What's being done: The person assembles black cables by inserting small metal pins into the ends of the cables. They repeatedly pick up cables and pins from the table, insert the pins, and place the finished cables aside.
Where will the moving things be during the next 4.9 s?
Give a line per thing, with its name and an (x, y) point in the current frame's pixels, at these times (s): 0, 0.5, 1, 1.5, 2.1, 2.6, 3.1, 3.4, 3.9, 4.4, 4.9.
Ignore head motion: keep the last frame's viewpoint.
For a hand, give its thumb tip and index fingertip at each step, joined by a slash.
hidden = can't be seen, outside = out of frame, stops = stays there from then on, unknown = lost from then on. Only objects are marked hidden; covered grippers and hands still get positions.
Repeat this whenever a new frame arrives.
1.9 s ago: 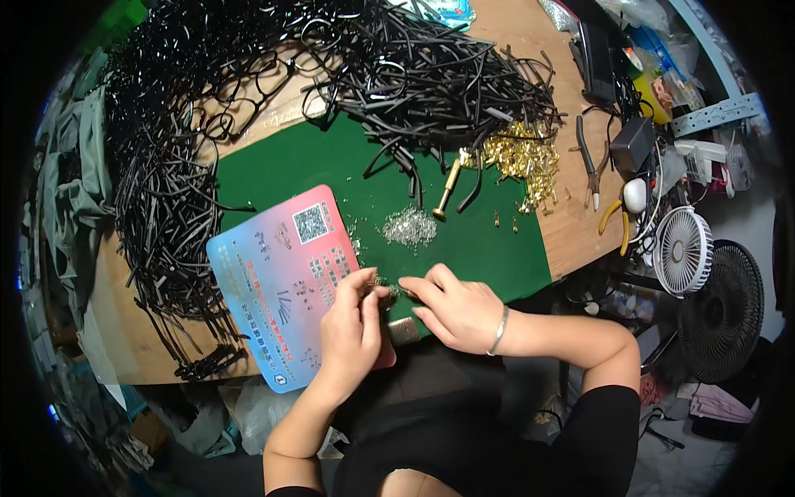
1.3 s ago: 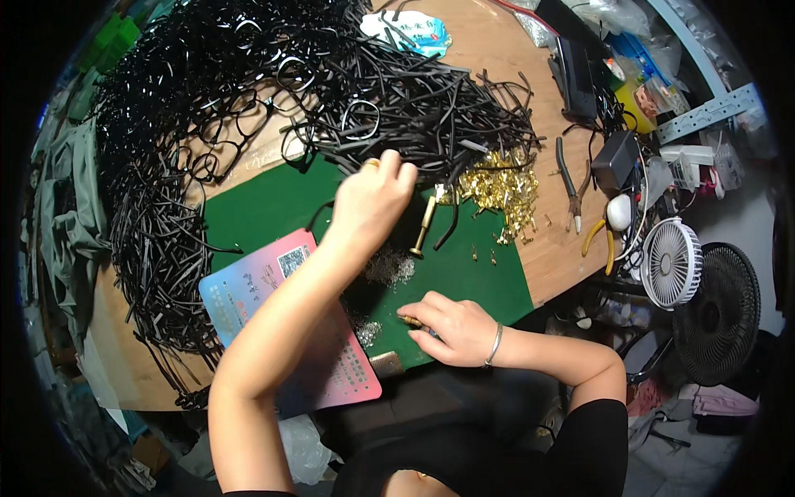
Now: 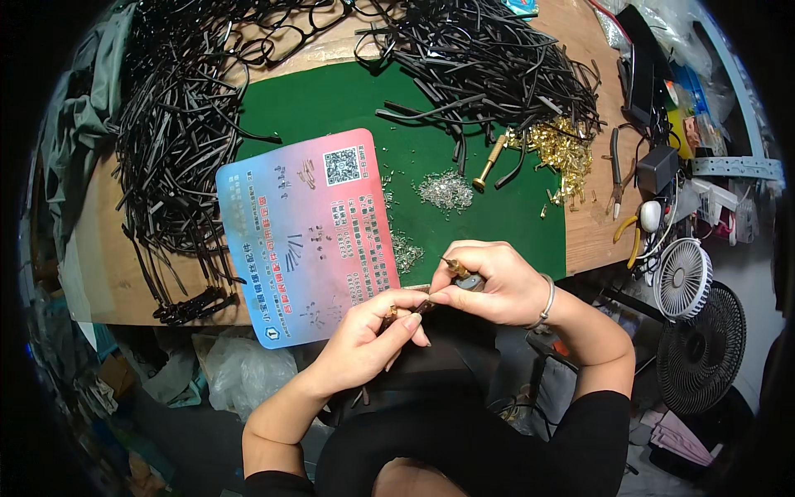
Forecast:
small brass-tipped screwdriver: (463, 275) (456, 294) (472, 244) (483, 242) (478, 243) (409, 284) (409, 285) (412, 285) (443, 253) (438, 245) (432, 234)
black eyeglass temple arm: (386, 323) hidden hidden hidden hidden hidden hidden hidden (352, 273) (335, 360) (331, 264)
black eyeglass temple arm: (416, 312) (432, 324) (387, 279) (390, 274) (370, 276) (381, 276) (383, 276) (380, 277) (364, 262) (363, 319) (357, 328)
black eyeglass front frame: (375, 45) (375, 45) (375, 45) (375, 45) (375, 45) (375, 45) (375, 45) (375, 45) (375, 45) (376, 43) (329, 72)
left hand: (415, 319)/(429, 299) (428, 330)/(437, 316) (380, 287)/(392, 258) (383, 286)/(397, 255) (376, 279)/(386, 259) (381, 282)/(385, 251) (383, 284)/(387, 250) (381, 281)/(386, 252) (368, 278)/(390, 260) (344, 325)/(363, 251) (355, 269)/(358, 266)
right hand: (440, 296)/(440, 285) (440, 337)/(424, 302) (470, 268)/(471, 235) (470, 260)/(457, 224) (475, 260)/(454, 225) (414, 297)/(403, 274) (409, 286)/(390, 278) (406, 294)/(393, 265) (443, 269)/(436, 237) (380, 79)/(381, 65) (349, 74)/(349, 67)

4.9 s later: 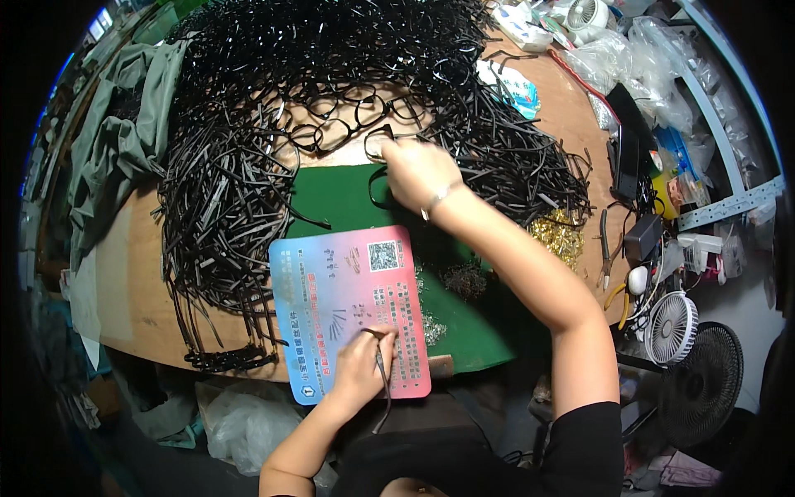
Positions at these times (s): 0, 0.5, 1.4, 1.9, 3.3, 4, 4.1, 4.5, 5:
small brass-tipped screwdriver: (459, 313) (456, 303) (453, 333) (462, 313) (440, 326) (465, 328) (462, 331) (474, 321) (464, 327)
black eyeglass temple arm: (368, 332) (320, 345) (353, 358) (363, 367) (359, 310) (352, 324) (369, 285) (363, 291) (327, 271)
black eyeglass temple arm: (386, 388) (385, 386) (410, 382) (409, 387) (404, 383) (418, 362) (425, 344) (348, 370) (399, 427)
black eyeglass front frame: (379, 165) (416, 295) (408, 372) (406, 377) (400, 379) (407, 351) (410, 340) (405, 339) (391, 326)
left hand: (389, 338)/(391, 336) (384, 337)/(380, 331) (391, 331)/(396, 321) (392, 338)/(404, 325) (401, 327)/(404, 322) (392, 311)/(400, 296) (392, 297)/(399, 280) (387, 343)/(389, 327) (408, 386)/(414, 377)
right hand: (394, 169)/(394, 162) (449, 319)/(454, 310) (450, 353)/(449, 320) (452, 327)/(438, 301) (440, 347)/(422, 325) (447, 356)/(440, 324) (448, 355)/(441, 320) (460, 335)/(449, 313) (461, 339)/(441, 316)

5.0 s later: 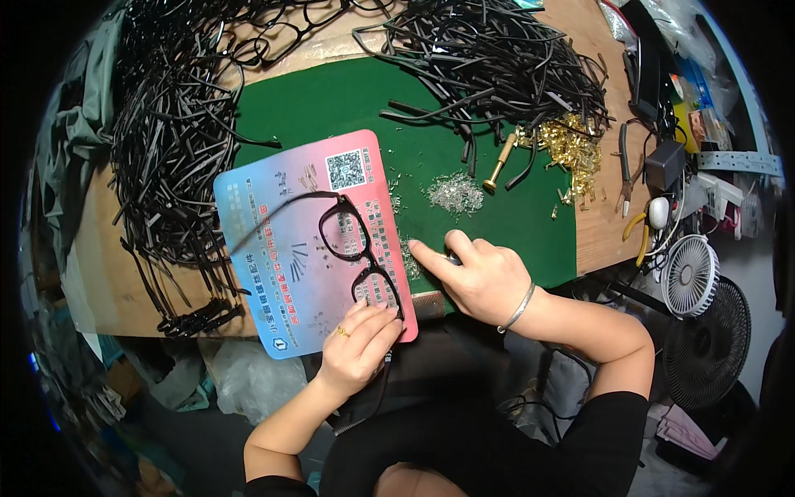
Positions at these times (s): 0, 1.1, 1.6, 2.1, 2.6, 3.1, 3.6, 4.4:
small brass-tipped screwdriver: (452, 258) (463, 265) (442, 303) (431, 297) (436, 299) (445, 276) (436, 274) (461, 277)
black eyeglass temple arm: (276, 209) (278, 192) (282, 202) (288, 186) (300, 180) (219, 386) hidden hidden
black eyeglass temple arm: (383, 385) (356, 384) (367, 386) (365, 387) (366, 382) (171, 450) hidden hidden
black eyeglass front frame: (363, 262) (364, 256) (367, 257) (367, 252) (372, 249) (216, 457) hidden hidden
left hand: (390, 334)/(396, 324) (394, 320)/(387, 319) (391, 317)/(390, 318) (393, 316)/(387, 317) (394, 317)/(391, 318) (190, 470)/(177, 458) (231, 322)/(217, 317) (214, 141)/(214, 130)
right hand: (449, 273)/(421, 246) (459, 284)/(432, 260) (446, 323)/(411, 311) (436, 315)/(409, 301) (437, 318)/(414, 297) (449, 292)/(431, 266) (445, 289)/(430, 262) (455, 292)/(451, 265)

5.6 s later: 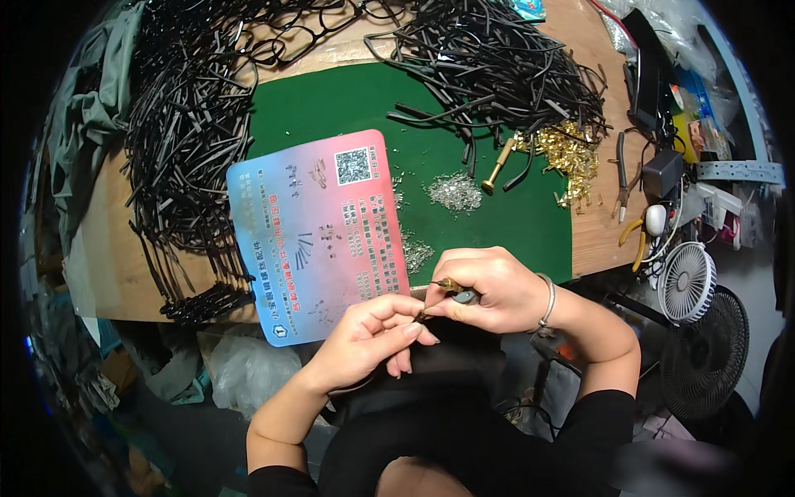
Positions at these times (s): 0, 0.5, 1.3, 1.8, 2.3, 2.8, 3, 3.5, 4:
small brass-tipped screwdriver: (457, 292) (457, 292) (493, 243) (489, 243) (489, 249) (424, 286) (427, 285) (421, 291) (453, 264)
black eyeglass temple arm: (415, 322) (429, 335) (394, 278) (392, 277) (394, 274) (405, 275) (401, 277) (400, 279) hidden
left hand: (417, 326)/(431, 311) (424, 345)/(437, 339) (397, 285)/(399, 264) (398, 280)/(398, 261) (400, 279)/(400, 261) (404, 278)/(404, 257) (402, 277)/(403, 257) (402, 275)/(404, 254) (466, 113)/(461, 99)
right hand: (438, 309)/(438, 297) (437, 338)/(426, 319) (478, 257)/(468, 223) (478, 257)/(463, 222) (472, 269)/(454, 237) (435, 300)/(422, 276) (429, 289)/(416, 279) (431, 301)/(416, 274) (452, 279)/(449, 251)

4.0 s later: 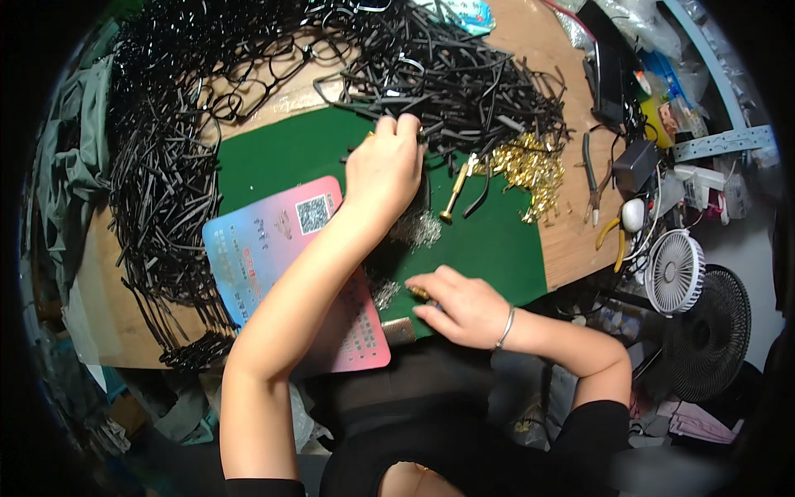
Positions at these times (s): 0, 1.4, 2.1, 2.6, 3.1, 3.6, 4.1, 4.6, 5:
small brass-tipped screwdriver: (422, 296) (434, 301) (421, 313) (458, 266) (457, 266) (412, 309) (393, 325) (386, 319) (392, 322)
black eyeglass temple arm: (400, 127) (396, 339) (398, 347) (372, 309) (356, 324) (360, 315) (366, 312) (363, 316) (372, 308)
left hand: (419, 148)/(412, 134) (394, 344)/(409, 327) (400, 352)/(411, 329) (369, 313)/(374, 291) (359, 327)/(364, 307) (365, 316)/(367, 297) (364, 322)/(365, 292) (359, 320)/(362, 293) (374, 312)/(374, 288)
right hand: (423, 310)/(418, 284) (413, 322)/(413, 313) (401, 343)/(402, 320) (445, 283)/(433, 252) (444, 280)/(430, 249) (418, 316)/(398, 291) (393, 322)/(373, 309) (381, 322)/(367, 305) (402, 337)/(390, 305)

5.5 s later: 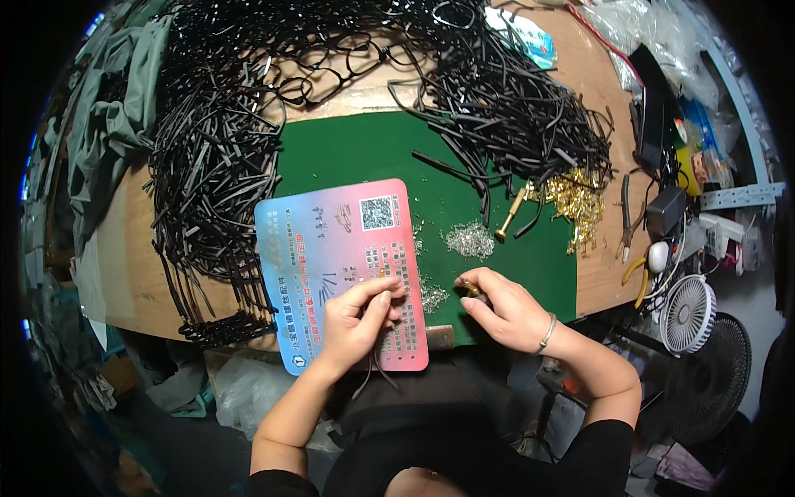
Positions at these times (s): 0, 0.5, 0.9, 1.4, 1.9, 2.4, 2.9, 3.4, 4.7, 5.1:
small brass-tipped screwdriver: (472, 290) (453, 261) (433, 234) (447, 351) (459, 319) (486, 302) (473, 306) (452, 310) (470, 299) (485, 295)
black eyeglass temple arm: (368, 370) (325, 391) (332, 287) (322, 305) (365, 333) (363, 346) (357, 343) (341, 283) (333, 331) (342, 255)
black eyeglass temple arm: (383, 373) (362, 360) (382, 352) (397, 345) (429, 332) (434, 345) (429, 341) (418, 343) (397, 333) (330, 341)
black eyeglass front frame: hidden (330, 89) (379, 235) (415, 343) (405, 352) (403, 359) (402, 361) (390, 366) (397, 330) (392, 305)
left hand: (387, 300)/(397, 282) (376, 336)/(378, 312) (368, 300)/(365, 293) (379, 293)/(377, 288) (380, 311)/(394, 292) (391, 314)/(402, 300) (392, 311)/(401, 300) (395, 305)/(398, 300) (371, 292)/(383, 274) (366, 302)/(363, 266)
right hand: (461, 300)/(462, 279) (370, 83)/(370, 76) (426, 247)/(434, 239) (438, 359)/(439, 337) (455, 330)/(450, 292) (478, 318)/(459, 291) (474, 320)/(450, 292) (439, 331)/(416, 310) (455, 323)/(441, 293) (469, 314)/(456, 287)

